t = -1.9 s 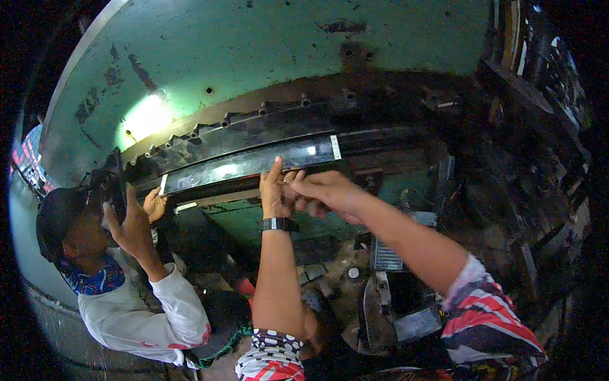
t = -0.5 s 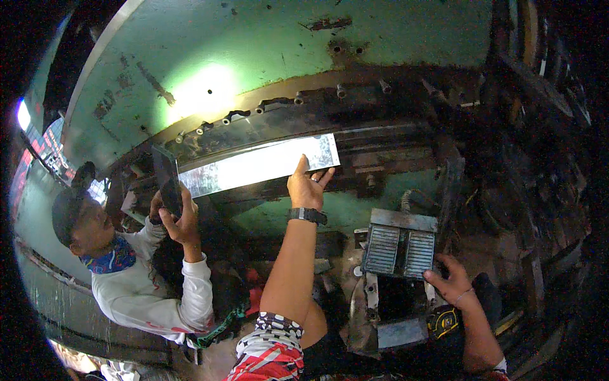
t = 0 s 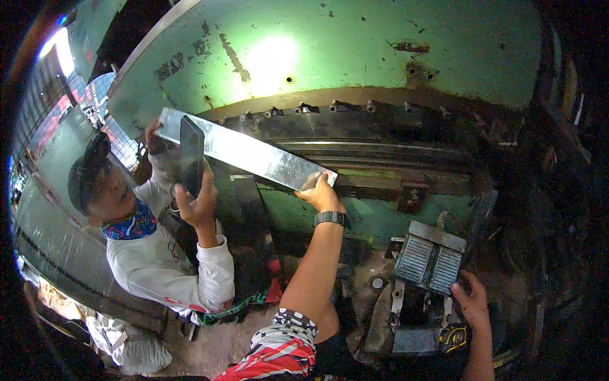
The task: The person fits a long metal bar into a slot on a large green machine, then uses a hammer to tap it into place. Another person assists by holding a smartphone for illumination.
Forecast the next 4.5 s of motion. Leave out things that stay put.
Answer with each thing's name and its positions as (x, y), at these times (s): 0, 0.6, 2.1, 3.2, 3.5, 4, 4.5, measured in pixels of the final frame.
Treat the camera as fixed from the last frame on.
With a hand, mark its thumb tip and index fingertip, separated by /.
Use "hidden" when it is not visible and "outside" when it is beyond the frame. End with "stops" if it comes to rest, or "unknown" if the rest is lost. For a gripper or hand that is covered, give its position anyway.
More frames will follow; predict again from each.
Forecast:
long shiny metal strip: (245, 152) (251, 101) (355, 162) (305, 157) (311, 153) (319, 154) (323, 154)
left hand: (324, 174)/(300, 185) (310, 171)/(306, 170) (312, 179)/(329, 171) (340, 160)/(342, 160) (376, 158)/(374, 156) (381, 160)/(377, 158) (385, 160)/(383, 161)
right hand: (454, 288)/(463, 275) (460, 289)/(467, 279) (424, 160)/(422, 164) (503, 247)/(502, 238) (488, 252)/(490, 239) (406, 184)/(394, 149) (410, 187)/(407, 159)

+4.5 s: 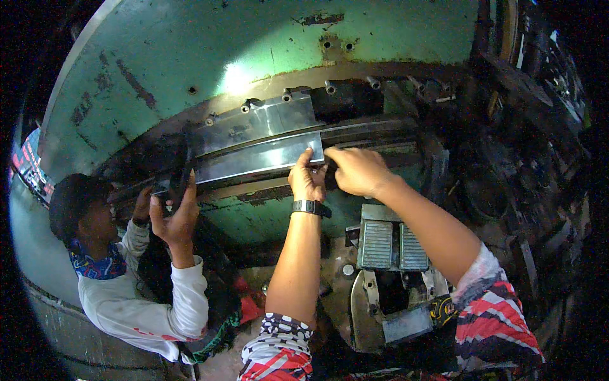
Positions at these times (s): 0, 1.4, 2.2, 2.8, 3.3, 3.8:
long shiny metal strip: (244, 161) (256, 156) (246, 162) stops
left hand: (309, 149)/(307, 150) (301, 142)/(298, 142) (302, 144)/(297, 145) (304, 141)/(299, 142) stops
right hand: (340, 171)/(330, 144) (413, 268)/(414, 262) (419, 264)/(425, 266) stops

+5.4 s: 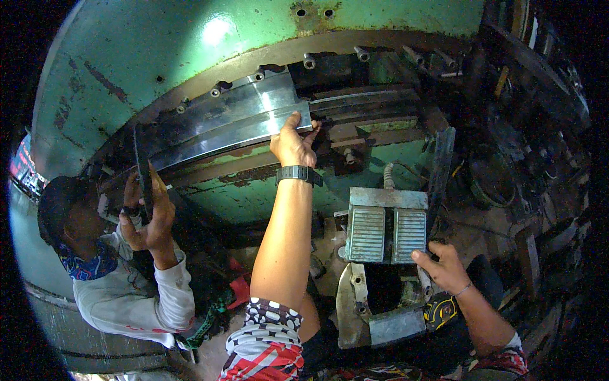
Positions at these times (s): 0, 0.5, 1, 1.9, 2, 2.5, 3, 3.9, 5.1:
long shiny metal strip: (230, 135) (232, 135) (191, 149) stops
left hand: (296, 114)/(293, 114) (297, 113)/(296, 115) (299, 130)/(308, 135) (303, 130)/(310, 130) (304, 130)/(310, 130) (306, 131)/(312, 129) (306, 131)/(312, 129) (303, 134)/(309, 133) (302, 137)/(307, 135)
right hand: (415, 254)/(419, 258) (417, 254)/(423, 258) (422, 244)/(430, 252) (421, 242)/(435, 253) (421, 241)/(433, 252) (422, 241)/(439, 252) (421, 242)/(439, 252) (422, 247)/(426, 247) (413, 252)/(419, 251)

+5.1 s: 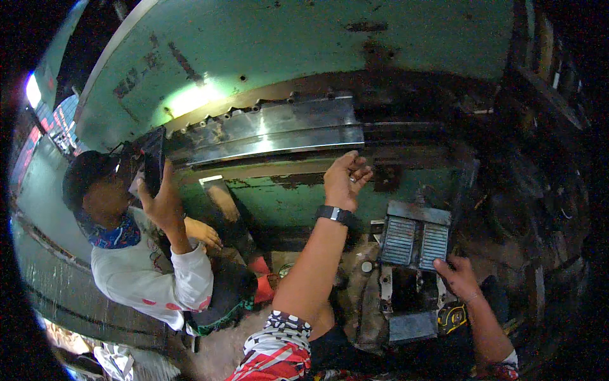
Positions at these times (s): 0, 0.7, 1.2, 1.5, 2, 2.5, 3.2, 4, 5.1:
left hand: (351, 154)/(355, 153) (358, 152)/(362, 152) (351, 155)/(356, 154) (351, 156)/(355, 154) (353, 154)/(357, 153) (351, 154)/(356, 153) (356, 154)/(360, 154) (311, 134)/(314, 133) (312, 129)/(308, 132)
right hand: (436, 265)/(441, 266) (443, 262)/(445, 265) (436, 265)/(440, 267) (435, 263)/(438, 263) (435, 264)/(441, 268) (433, 263)/(437, 266) (439, 263)/(443, 267) (400, 282)/(401, 260) (403, 283)/(403, 263)

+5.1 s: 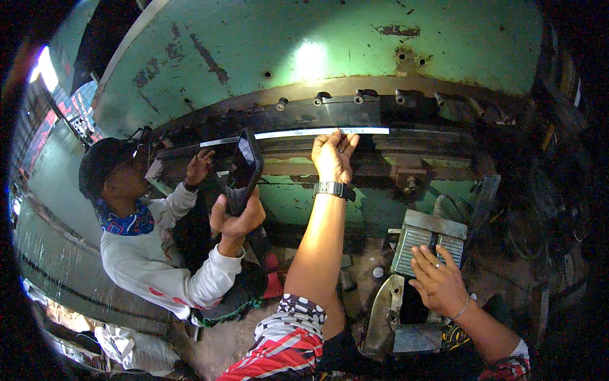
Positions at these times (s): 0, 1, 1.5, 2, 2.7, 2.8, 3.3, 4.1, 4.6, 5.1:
long shiny metal strip: (290, 133) (305, 134) stops
left hand: (336, 130)/(332, 133) (338, 140)/(334, 142) (346, 140)/(347, 144) (356, 142)/(352, 142) (366, 136)/(364, 140) (366, 134)/(362, 138) (366, 132)/(363, 138) (358, 131)/(358, 135) (358, 130)/(357, 135) (357, 131)/(354, 137)
right hand: (414, 283)/(415, 263) (414, 283)/(415, 262) (416, 285)/(416, 265) (414, 286)/(415, 265) (412, 290)/(414, 268) (413, 290)/(414, 269) (458, 284)/(464, 279) (444, 291)/(451, 282) stops

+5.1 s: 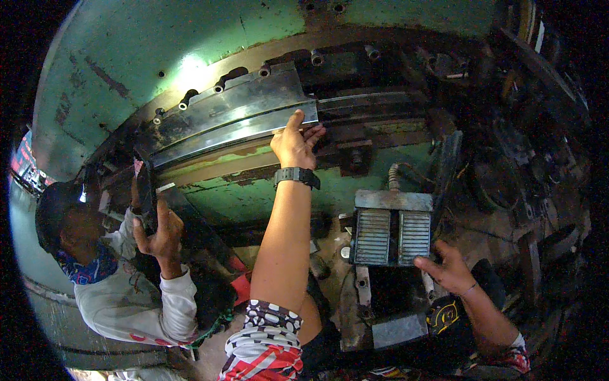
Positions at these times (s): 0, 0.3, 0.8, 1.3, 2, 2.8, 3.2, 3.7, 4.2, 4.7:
left hand: (299, 111)/(297, 118) (298, 111)/(297, 117) (299, 111)/(296, 117) (297, 112)/(296, 119) (297, 114)/(296, 119) (297, 116)/(295, 123) (299, 112)/(299, 118) (303, 115)/(314, 129) (351, 190)/(355, 189) (370, 202)/(368, 196)
right hand: (419, 262)/(425, 253) (418, 261)/(424, 253) (417, 263)/(425, 250) (418, 263)/(426, 253) (414, 264)/(427, 250) (417, 264)/(426, 256) (419, 262)/(427, 254) (424, 261)/(433, 251) (425, 251)/(430, 241) (426, 249)/(430, 243)

